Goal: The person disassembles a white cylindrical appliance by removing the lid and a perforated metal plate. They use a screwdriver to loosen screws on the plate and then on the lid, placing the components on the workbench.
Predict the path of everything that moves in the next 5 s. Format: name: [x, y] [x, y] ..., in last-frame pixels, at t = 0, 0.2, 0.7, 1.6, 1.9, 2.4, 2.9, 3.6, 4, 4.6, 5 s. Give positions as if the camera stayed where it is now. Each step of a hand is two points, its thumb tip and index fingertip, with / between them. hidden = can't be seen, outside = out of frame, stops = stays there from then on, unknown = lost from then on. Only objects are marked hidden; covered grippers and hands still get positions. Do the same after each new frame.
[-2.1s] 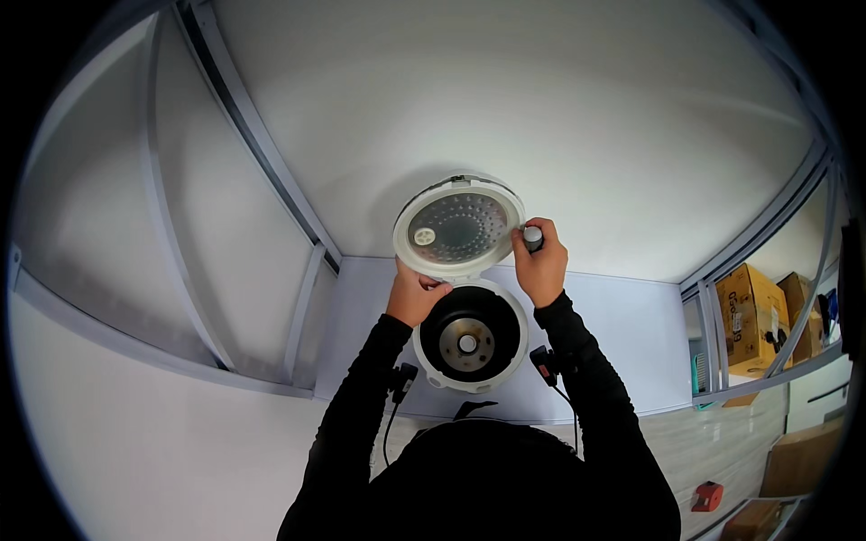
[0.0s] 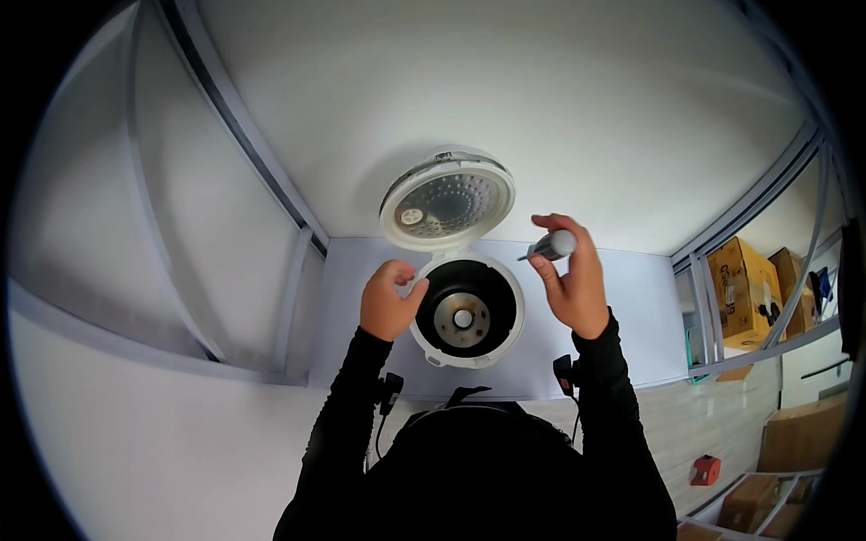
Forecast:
round inner lid with perforated metal plate: [448, 206] [448, 206] [448, 206] [448, 206] [448, 206] [450, 205] [449, 211] [451, 215] [452, 218] [493, 263] [564, 283]
gray-handled screwdriver: [552, 248] [516, 277] [487, 299] [541, 274] [565, 235] [523, 226] [520, 232] [526, 225] [536, 228] [601, 280] [644, 297]
left hand: [426, 282]/[413, 271] [445, 305]/[438, 291] [440, 309]/[439, 300] [432, 301]/[431, 294] [400, 265]/[386, 245] [399, 245]/[381, 227] [389, 233]/[377, 231] [389, 232]/[380, 219] [385, 236]/[379, 221] [414, 270]/[406, 248] [503, 310]/[487, 269]
right hand: [534, 258]/[552, 221] [499, 289]/[523, 254] [471, 307]/[491, 277] [519, 279]/[550, 240] [540, 232]/[566, 197] [510, 230]/[518, 204] [504, 232]/[516, 211] [509, 225]/[522, 220] [517, 227]/[527, 227] [573, 272]/[576, 254] [619, 289]/[626, 273]

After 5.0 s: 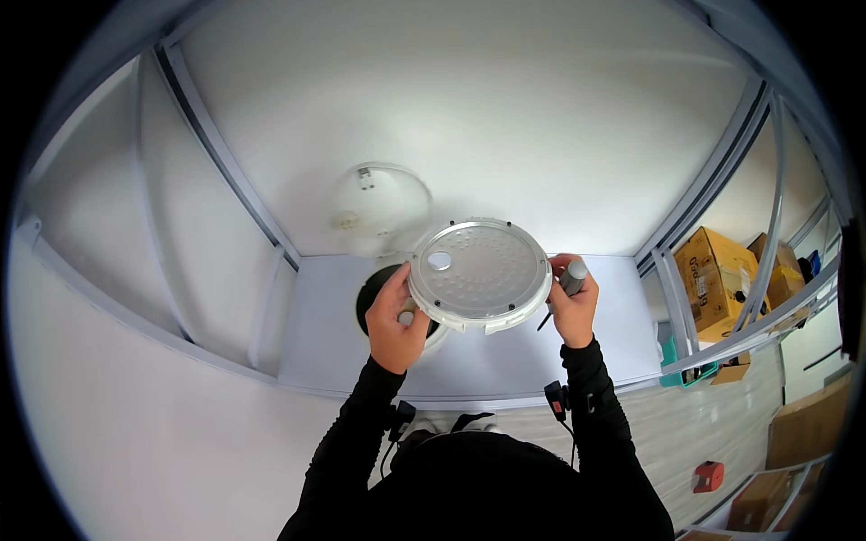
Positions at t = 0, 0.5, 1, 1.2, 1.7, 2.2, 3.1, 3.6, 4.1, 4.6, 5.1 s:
round inner lid with perforated metal plate: [480, 272] [540, 310] [513, 336] [509, 339] stops
gray-handled screwdriver: [571, 280] [595, 316] [553, 337] [546, 338] [544, 336] [578, 325] [565, 349] [561, 350] [552, 349] [547, 347] [550, 353]
left hand: [425, 299]/[407, 264] [490, 345]/[475, 304] [491, 360]/[464, 329] [485, 361]/[460, 334] [486, 365]/[460, 338] [523, 369]/[520, 362] stops
right hand: [543, 275]/[550, 260] [585, 328]/[576, 302] [547, 348]/[547, 340] [540, 348]/[540, 340] [539, 346]/[537, 337] [563, 325]/[571, 307] [551, 355]/[562, 339] [547, 356]/[560, 340] [541, 359]/[552, 335] [543, 355]/[548, 328] [546, 355]/[546, 337]

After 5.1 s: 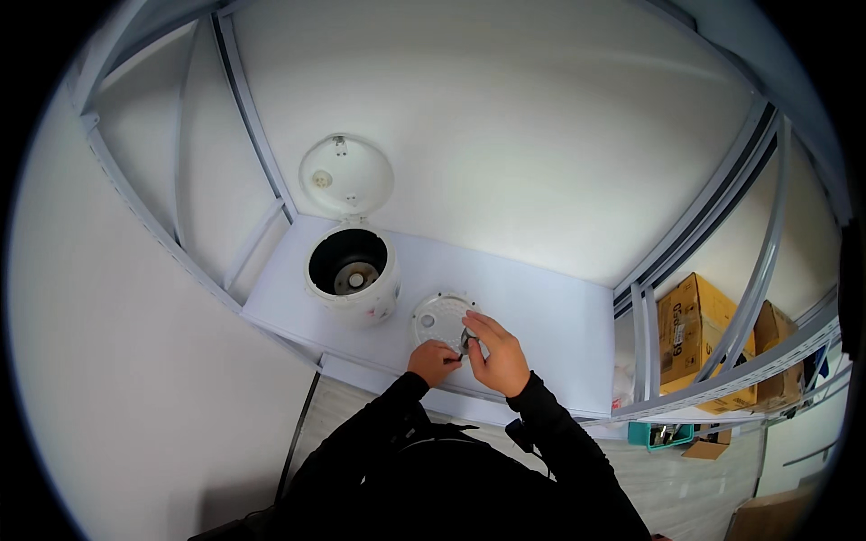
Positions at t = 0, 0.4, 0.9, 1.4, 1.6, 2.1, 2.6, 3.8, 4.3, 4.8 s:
gray-handled screwdriver: [467, 339] [464, 340] [469, 334] [469, 332] [471, 334] [468, 330] [504, 309] [507, 316] stops
left hand: [458, 365]/[455, 359] [456, 366]/[452, 361] [457, 366]/[454, 360] [457, 366]/[453, 360] [456, 366]/[453, 360] [458, 365]/[452, 360] [455, 353]/[456, 350] [471, 343]/[474, 337] stops
right hand: [463, 341]/[465, 321] [462, 341]/[458, 322] [465, 338]/[462, 317] [468, 335]/[462, 312] [469, 336]/[465, 313] [466, 336]/[462, 306] [507, 307]/[513, 288] [506, 316]/[514, 299] stops

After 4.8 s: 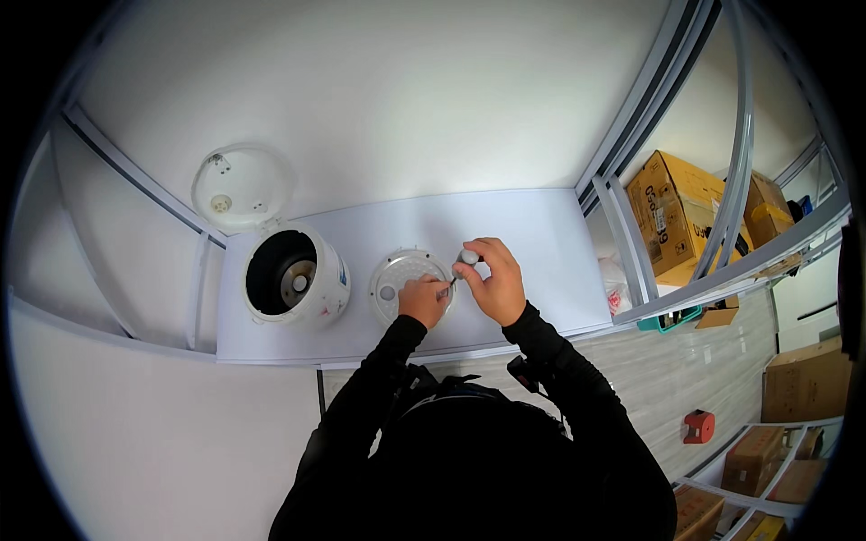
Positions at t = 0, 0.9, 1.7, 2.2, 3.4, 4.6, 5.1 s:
gray-handled screwdriver: [464, 264] [450, 262] [451, 257] [451, 258] [453, 247] [451, 242] [475, 230]
left hand: [444, 298]/[449, 288] [443, 296]/[447, 286] [446, 296]/[447, 285] [452, 291]/[450, 283] [457, 288]/[453, 285] [457, 288]/[449, 285] [448, 281]/[447, 280]
right hand: [459, 267]/[467, 246] [449, 266]/[443, 243] [444, 261]/[445, 239] [450, 255]/[449, 233] [444, 245]/[447, 223] [448, 248]/[449, 217] [475, 229]/[481, 203]

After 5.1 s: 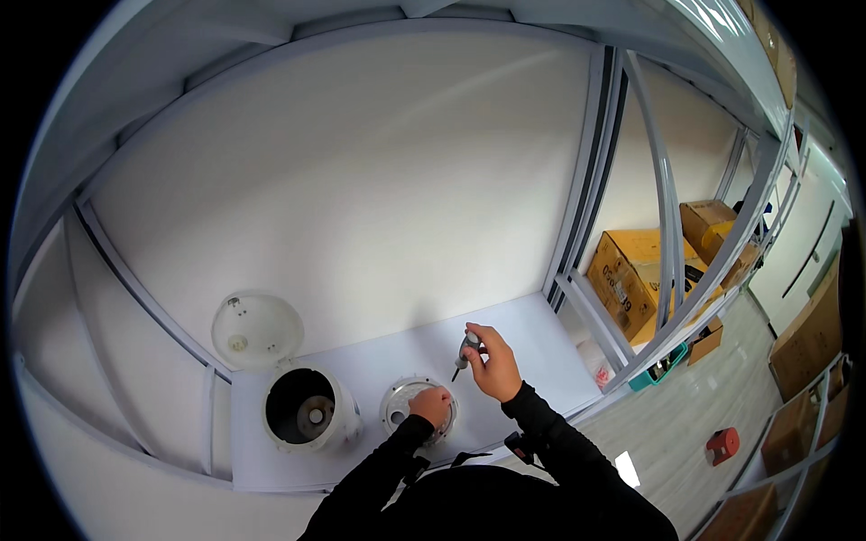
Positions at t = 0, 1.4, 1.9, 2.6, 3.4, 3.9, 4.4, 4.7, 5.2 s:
gray-handled screwdriver: [467, 350] [438, 358] [436, 358] [430, 357] [418, 358] [418, 358] [422, 354] stops
left hand: [448, 398]/[447, 398] [427, 401]/[423, 380] [429, 402]/[424, 383] [429, 403]/[425, 385] [430, 403]/[423, 380] [431, 394]/[423, 378] [428, 381]/[427, 379] stops
right hand: [466, 349]/[468, 327] [436, 359]/[437, 338] [434, 360]/[436, 340] [424, 363]/[425, 343] [416, 364]/[414, 339] [419, 357]/[414, 339] [419, 353]/[415, 338] [424, 350]/[417, 334] [422, 350]/[420, 333]

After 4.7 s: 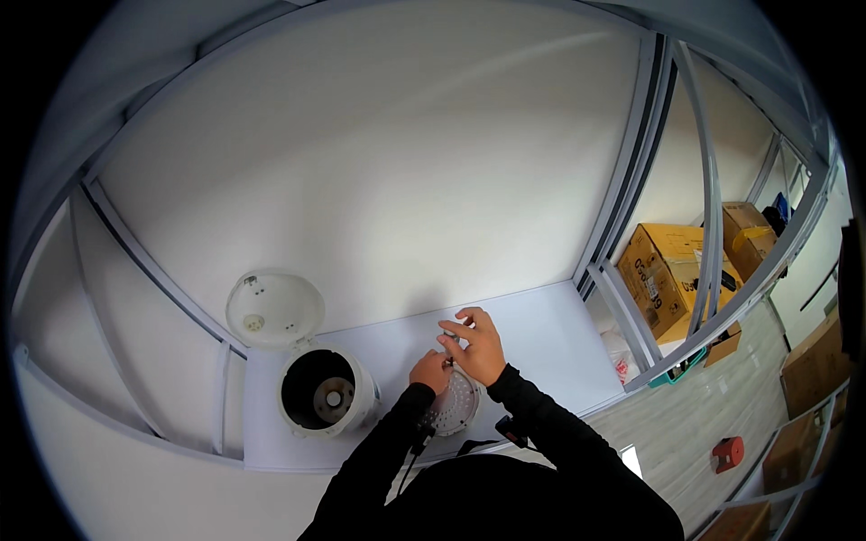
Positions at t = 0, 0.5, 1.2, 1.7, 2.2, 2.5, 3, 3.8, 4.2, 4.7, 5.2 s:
gray-handled screwdriver: [451, 339] [455, 336] [453, 340] [461, 332] [463, 330] [483, 315] [485, 321] [458, 338] [435, 351] [432, 351] [428, 352]
left hand: [451, 366]/[449, 364] [452, 366]/[449, 363] [452, 368]/[449, 363] [455, 368]/[450, 362] [452, 362]/[447, 360] [448, 362]/[445, 360] [452, 372]/[448, 370] [421, 381]/[412, 371] [419, 388]/[413, 372] [424, 390]/[419, 372] [426, 391]/[419, 371]
right hand: [453, 336]/[447, 318] [451, 336]/[450, 318] [454, 339]/[449, 320] [460, 333]/[460, 310] [465, 329]/[463, 302] [486, 314]/[490, 284] [487, 321]/[489, 294] [456, 341]/[461, 316] [431, 355]/[434, 333] [427, 354]/[433, 332] [423, 354]/[429, 334]

